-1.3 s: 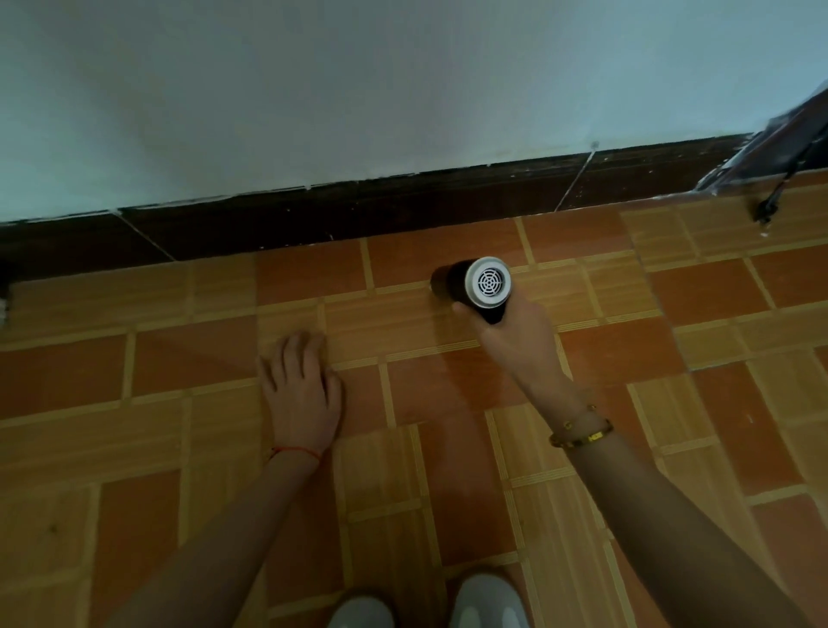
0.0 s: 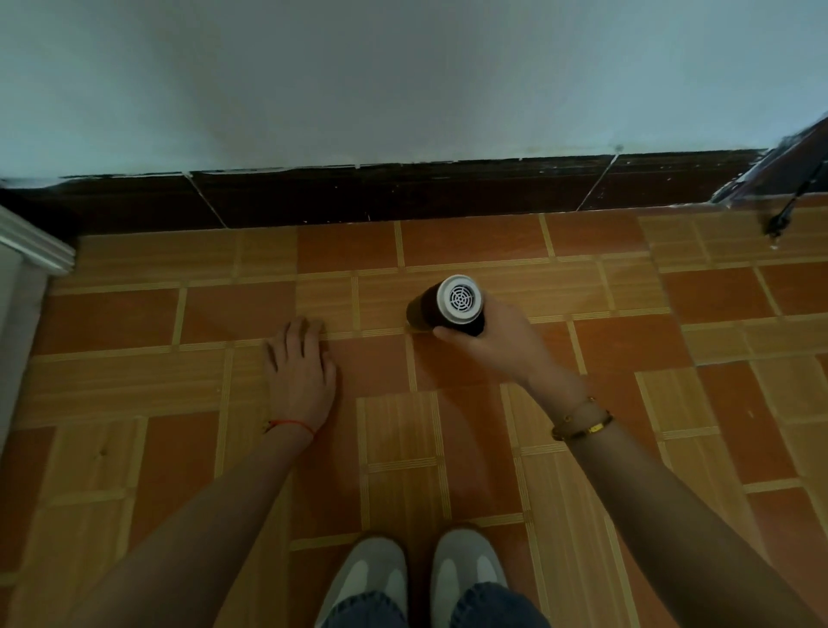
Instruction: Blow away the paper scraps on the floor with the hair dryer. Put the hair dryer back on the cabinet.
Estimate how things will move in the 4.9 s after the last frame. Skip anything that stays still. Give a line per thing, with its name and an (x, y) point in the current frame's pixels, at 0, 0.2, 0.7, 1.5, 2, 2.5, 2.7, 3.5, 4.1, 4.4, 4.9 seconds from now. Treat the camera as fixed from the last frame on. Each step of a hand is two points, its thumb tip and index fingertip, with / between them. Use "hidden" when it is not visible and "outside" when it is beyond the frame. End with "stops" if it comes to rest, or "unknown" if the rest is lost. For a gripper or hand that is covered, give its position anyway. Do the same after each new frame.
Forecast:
black handheld hair dryer: (449, 306) (420, 290) (370, 279) (354, 306) (398, 300) (409, 307) (404, 293) hidden hidden hidden hidden
small white paper scrap: hidden hidden hidden (290, 331) (310, 279) (321, 285) (315, 272) hidden hidden hidden hidden
left hand: (322, 357)/(313, 328) (303, 359)/(291, 331) (264, 370)/(250, 340) (263, 368)/(250, 342) (342, 298)/(354, 298) (362, 299)/(365, 295) (356, 287)/(357, 282) unknown
right hand: (436, 328)/(453, 290) (406, 312)/(426, 285) (356, 299)/(377, 273) (340, 314)/(356, 331) (396, 292)/(391, 327) (407, 301)/(402, 338) (402, 287)/(393, 323) unknown

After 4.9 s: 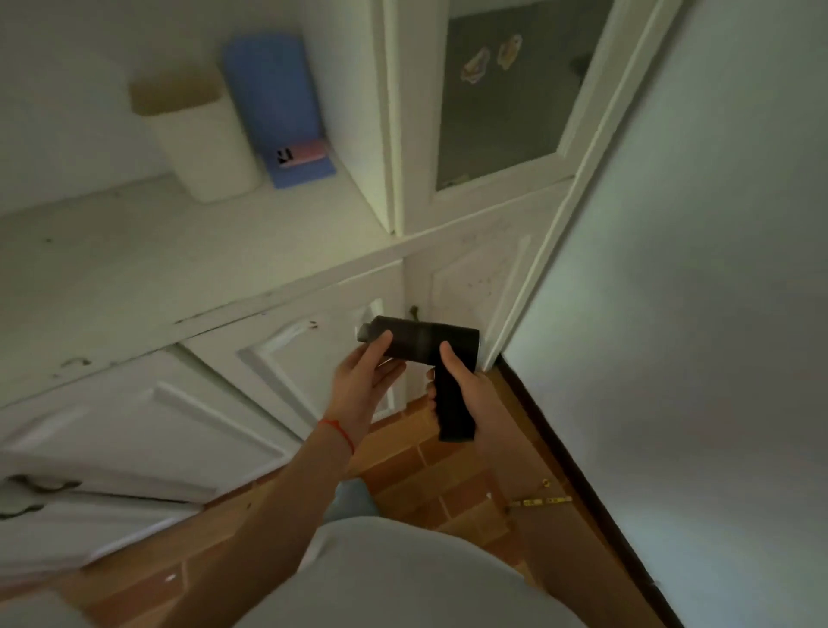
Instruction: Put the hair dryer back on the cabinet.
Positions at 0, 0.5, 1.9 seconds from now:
black handheld hair dryer: (433, 350) (183, 298) outside
left hand: (391, 341)/(394, 340) (124, 297)/(139, 297) outside
right hand: (434, 348)/(426, 380) (179, 294)/(183, 328) outside

